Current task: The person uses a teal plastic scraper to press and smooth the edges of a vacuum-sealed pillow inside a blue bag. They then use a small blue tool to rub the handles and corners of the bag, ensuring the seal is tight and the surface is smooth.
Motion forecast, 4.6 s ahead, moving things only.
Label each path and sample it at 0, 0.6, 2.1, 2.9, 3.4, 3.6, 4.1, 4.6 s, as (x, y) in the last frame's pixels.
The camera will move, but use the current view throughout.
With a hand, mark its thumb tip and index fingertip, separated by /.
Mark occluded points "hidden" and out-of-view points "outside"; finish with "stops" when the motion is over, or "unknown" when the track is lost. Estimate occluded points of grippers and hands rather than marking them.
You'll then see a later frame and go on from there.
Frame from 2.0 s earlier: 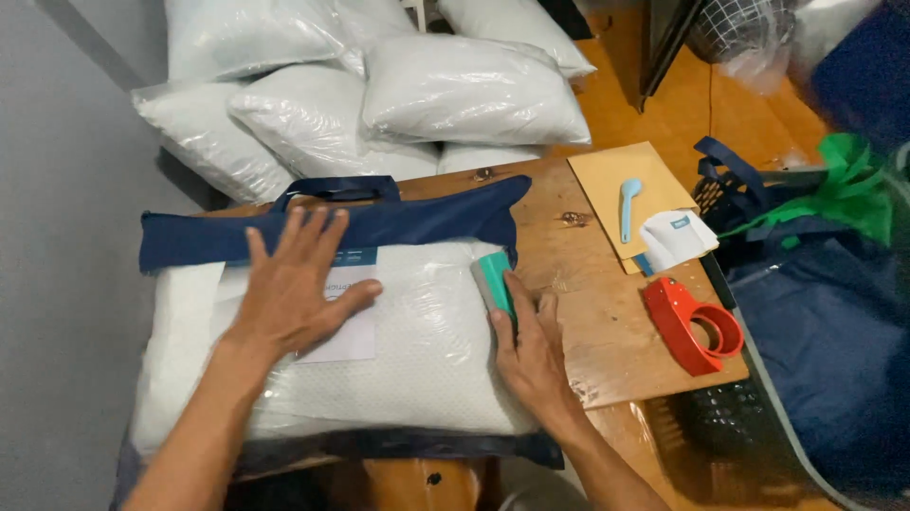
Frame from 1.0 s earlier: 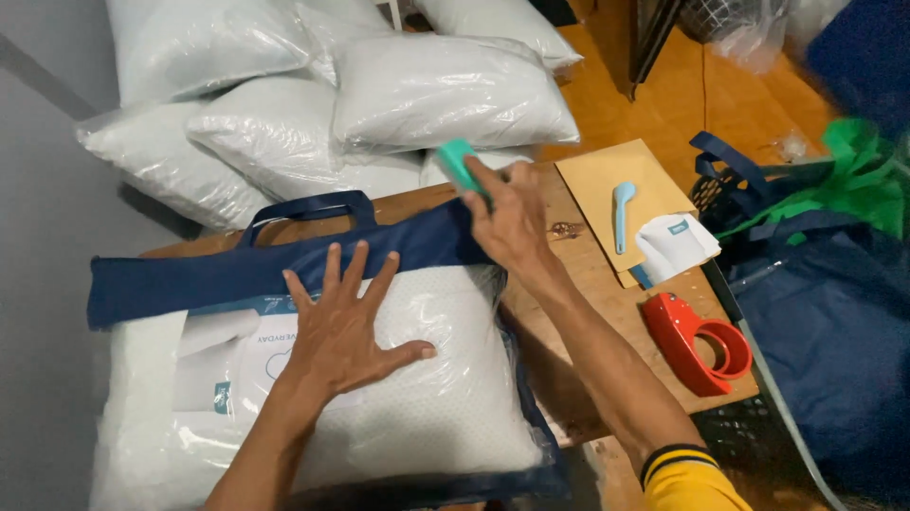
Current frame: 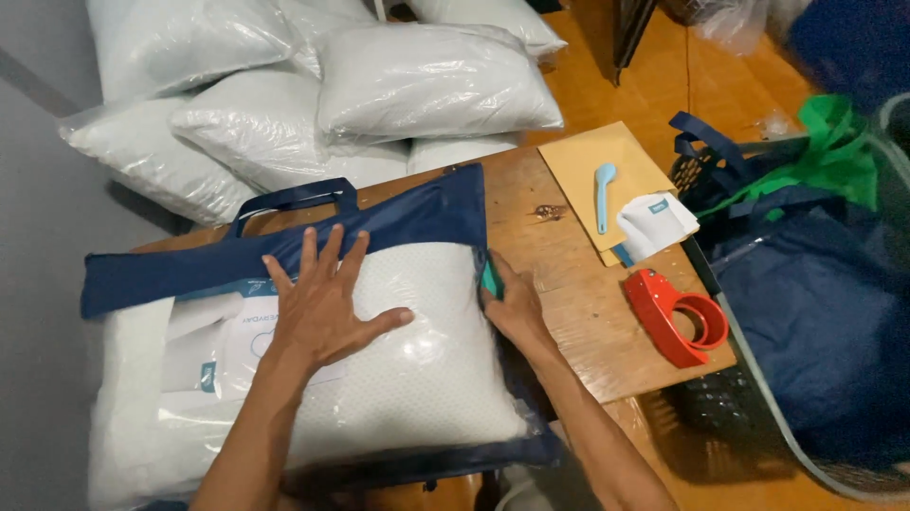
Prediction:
teal block-shaped scraper: (491, 277) (482, 293) (544, 355) (498, 298) (579, 430) (510, 399) (520, 399) (521, 335)
left hand: (418, 311)/(364, 236) (427, 338)/(389, 252) (474, 419)/(447, 313) (468, 419)/(447, 315) (477, 414)/(446, 307) (470, 417)/(446, 310) (469, 421)/(447, 317) (216, 391)/(115, 401)
right hand: (483, 290)/(491, 251) (487, 308)/(489, 272) (551, 381)/(549, 334) (501, 317)/(510, 276) (565, 465)/(601, 410) (487, 428)/(502, 378) (510, 430)/(524, 377) (524, 345)/(523, 328)

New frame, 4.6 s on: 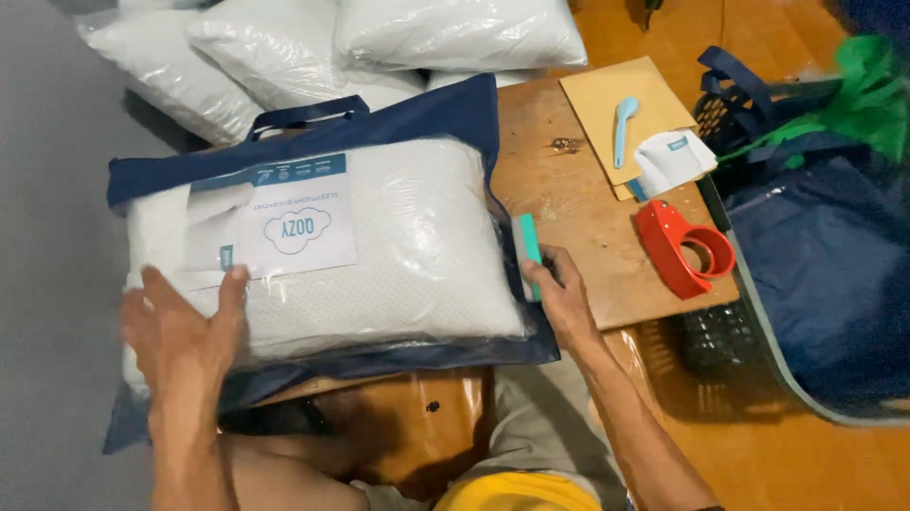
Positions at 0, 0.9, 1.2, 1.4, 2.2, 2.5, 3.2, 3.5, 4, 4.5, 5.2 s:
white pillow in navy and clear carry bag: (321, 248) (305, 263) (351, 212) (353, 196) (352, 194) (349, 191) (353, 192) (342, 198) (348, 193) stops
teal block-shaped scraper: (528, 255) (493, 291) (511, 277) (548, 228) (562, 195) stops
small light blue brush tool: (623, 126) (623, 126) (623, 126) (623, 126) (623, 112) (515, 281) (340, 451) (366, 411) (366, 409) (427, 356) (442, 337)
left hand: (236, 269)/(141, 274) (182, 226)/(191, 230) (228, 182)/(217, 173) (260, 170)/(237, 159) (238, 290)/(209, 299) (303, 416)/(297, 414) (318, 425)/(334, 421) (302, 435)/(320, 423) (333, 412)/(349, 405) (327, 415)/(367, 397) (355, 390)/(399, 375)
right hand: (530, 264)/(530, 252) (492, 317)/(498, 289) (506, 296)/(518, 272) (544, 244)/(559, 219) (633, 155)/(641, 112) (534, 303)/(528, 271) (373, 458)/(342, 439) (387, 425)/(372, 401) (395, 419)/(375, 394) (444, 371)/(437, 342) (456, 355)/(450, 329)

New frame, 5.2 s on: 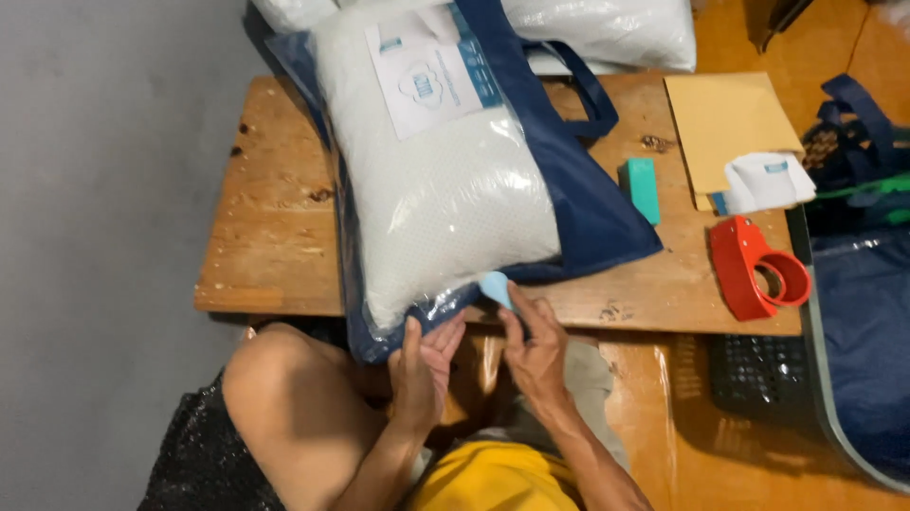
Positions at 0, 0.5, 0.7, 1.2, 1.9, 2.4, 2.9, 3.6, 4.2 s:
white pillow in navy and clear carry bag: (444, 142) (446, 141) (442, 144) (449, 144) (451, 148) (446, 150) (426, 159) (422, 134) (436, 106)
small light blue brush tool: (499, 291) (486, 309) (535, 282) (526, 293) (607, 274) (657, 263) (669, 264) (635, 97) (600, 167)
left hand: (409, 317)/(448, 317) (458, 287)/(480, 287) (459, 296)/(480, 295) (487, 278)/(513, 279) (551, 262)/(565, 274) (568, 265)/(592, 262) (476, 303)/(479, 299) (340, 231)/(283, 206) (343, 219)/(316, 219)
right hand: (508, 311)/(509, 285) (489, 329)/(489, 303) (537, 304)/(541, 279) (520, 316)/(523, 290) (599, 297)/(609, 275) (648, 283)/(664, 262) (646, 276)/(675, 254) (634, 109)/(635, 104) (596, 182)/(610, 162)

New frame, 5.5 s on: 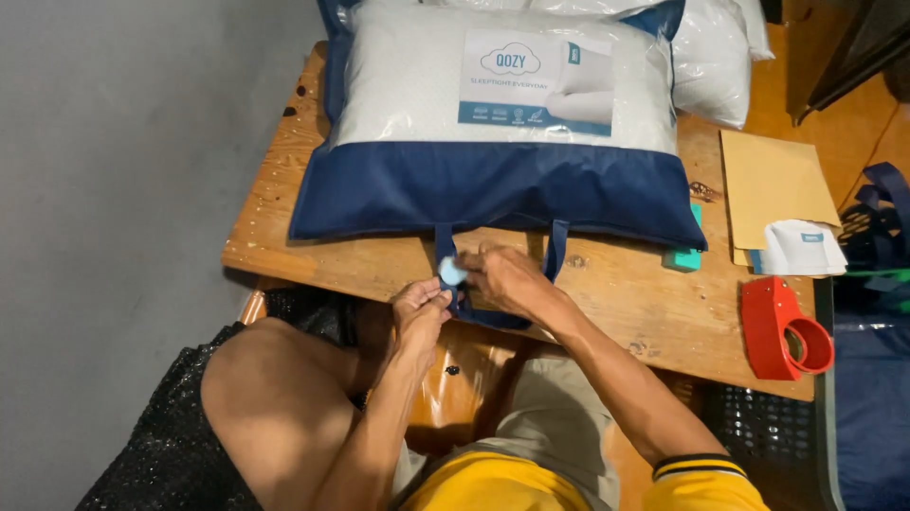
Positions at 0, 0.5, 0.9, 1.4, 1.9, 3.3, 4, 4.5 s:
small light blue brush tool: (455, 271) (454, 274) (483, 319) (466, 290) (497, 305) (475, 299) (489, 290) (527, 271)
left hand: (450, 292)/(446, 282) (428, 264)/(446, 255) (452, 283)/(461, 252) (459, 269)/(460, 263) (463, 282)/(480, 280) (452, 303)/(451, 299) (456, 307)/(447, 304) (488, 303)/(503, 289)
right hand: (463, 277)/(460, 268) (460, 281)/(457, 277) (498, 324)/(499, 321) (484, 312)/(471, 291) (521, 323)/(502, 302) (492, 320)/(478, 297) (509, 317)/(495, 288) (539, 289)/(529, 266)

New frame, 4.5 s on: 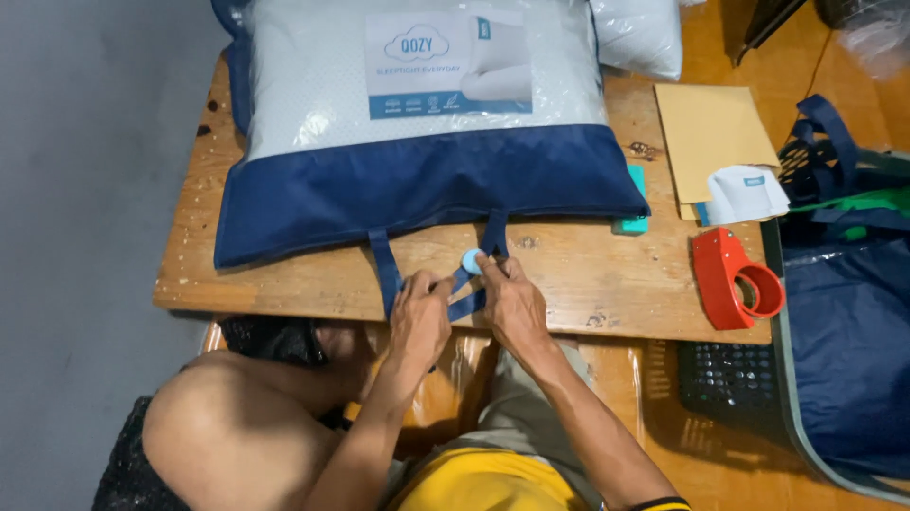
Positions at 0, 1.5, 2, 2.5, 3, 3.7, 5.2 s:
white pillow in navy and clear carry bag: (427, 114) (428, 124) (430, 117) (447, 100) (428, 96) (419, 100) (413, 107)
small light blue brush tool: (476, 263) (482, 245) (509, 245) (526, 241) (474, 100) (507, 204) (428, 55)
left hand: (442, 301)/(456, 283) (439, 312)/(443, 304) (449, 333)/(438, 306) (425, 74)/(439, 67) (424, 54)/(424, 35) (421, 46)/(426, 41) (416, 54)/(428, 42)
right hand: (491, 279)/(478, 257) (501, 261)/(484, 239) (521, 260)/(517, 239) (538, 260)/(532, 239) (492, 118)/(482, 99) (530, 223)/(533, 225) (440, 68)/(434, 49)

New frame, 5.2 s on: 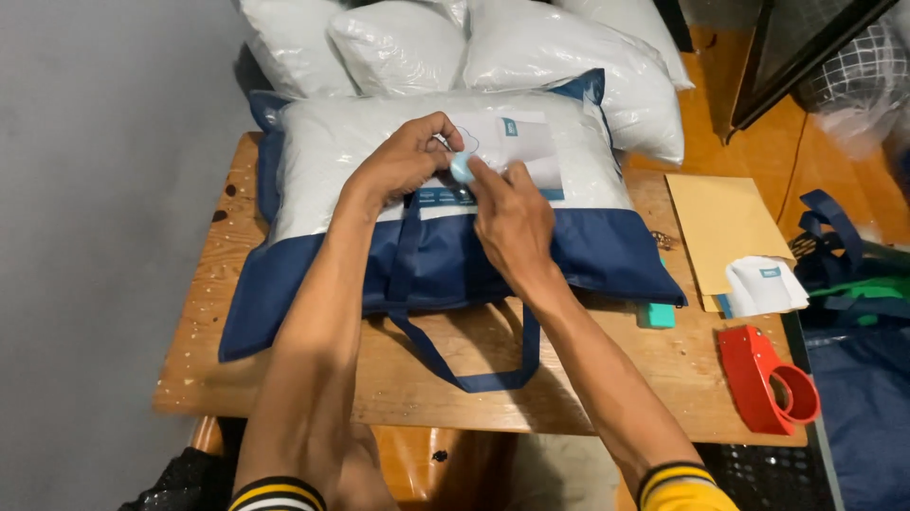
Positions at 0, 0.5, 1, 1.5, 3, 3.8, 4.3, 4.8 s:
white pillow in navy and clear carry bag: (444, 210) (460, 206) (466, 202) (457, 203) (448, 190) (459, 197) stops
small light blue brush tool: (465, 169) (522, 177) (546, 188) (532, 155) (399, 261) (633, 278) (577, 278) (334, 342)
left hand: (449, 162)/(461, 151) (492, 170)/(501, 147) (495, 181)/(517, 144) (437, 111)/(500, 112) (483, 141)/(492, 118) (495, 177)/(506, 157) (390, 256)/(371, 266) (261, 342)/(226, 317)
right hand: (477, 181)/(472, 163) (530, 200)/(535, 170) (548, 209)/(556, 180) (538, 175)/(541, 148) (427, 247)/(410, 231) (638, 294)/(645, 265) (585, 294)/(591, 270) (344, 355)/(345, 342)

